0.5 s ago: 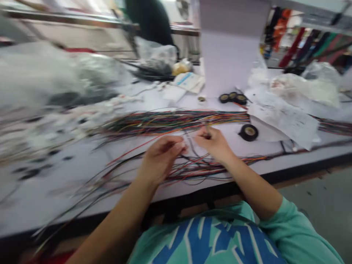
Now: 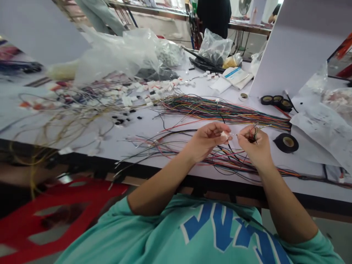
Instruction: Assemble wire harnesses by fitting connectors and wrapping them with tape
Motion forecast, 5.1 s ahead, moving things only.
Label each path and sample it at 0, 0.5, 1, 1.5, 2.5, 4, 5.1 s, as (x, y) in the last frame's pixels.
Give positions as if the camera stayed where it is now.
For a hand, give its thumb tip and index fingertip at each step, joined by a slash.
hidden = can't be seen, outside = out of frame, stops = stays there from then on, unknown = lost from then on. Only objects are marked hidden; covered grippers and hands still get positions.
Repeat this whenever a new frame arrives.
bunch of multicolored harness wires: (250, 139) (247, 141) (246, 145) (239, 149) (240, 141) (240, 146) (238, 146)
small white plastic connector: (224, 136) (225, 137) (225, 137) (227, 145) (231, 145) (223, 136) (222, 139)
left hand: (231, 140)/(227, 131) (231, 143)/(230, 134) (230, 140)/(230, 134) (232, 145)/(230, 141) (238, 148)/(233, 149) (224, 136)/(226, 133) (226, 137)/(226, 137)
right hand: (240, 139)/(242, 143) (239, 140)/(242, 144) (239, 142)/(238, 146) (234, 146)/(232, 150) (241, 132)/(237, 131) (238, 142)/(233, 145) (234, 134)/(229, 135)

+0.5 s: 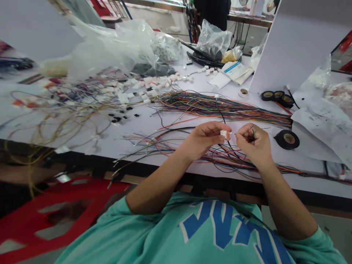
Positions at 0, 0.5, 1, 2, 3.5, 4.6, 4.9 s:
bunch of multicolored harness wires: (247, 138) (246, 143) (239, 146) (240, 138) (240, 144) (238, 144) (233, 144)
small white plastic connector: (224, 134) (225, 134) (227, 143) (231, 143) (222, 134) stops
left hand: (230, 140)/(230, 131) (230, 138)/(230, 131) (232, 143)/(229, 139) (238, 146)/(233, 147) (223, 133)/(226, 130) (226, 135)/(225, 134) (229, 133)/(225, 138)
right hand: (239, 138)/(242, 141) (239, 139)/(238, 143) (233, 143)/(232, 148) (241, 129)/(237, 128) (237, 139)/(232, 142) (234, 131)/(228, 133) (229, 133)/(230, 135)

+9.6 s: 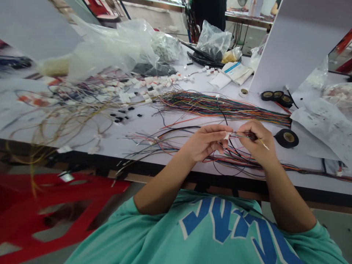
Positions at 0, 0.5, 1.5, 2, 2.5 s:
bunch of multicolored harness wires: (242, 136) (240, 140) (237, 143) (238, 142) (237, 136)
right hand: (239, 133)/(238, 139) (241, 136)/(239, 142) (235, 138)/(231, 144) (234, 139)/(233, 145) (237, 126)/(235, 125)

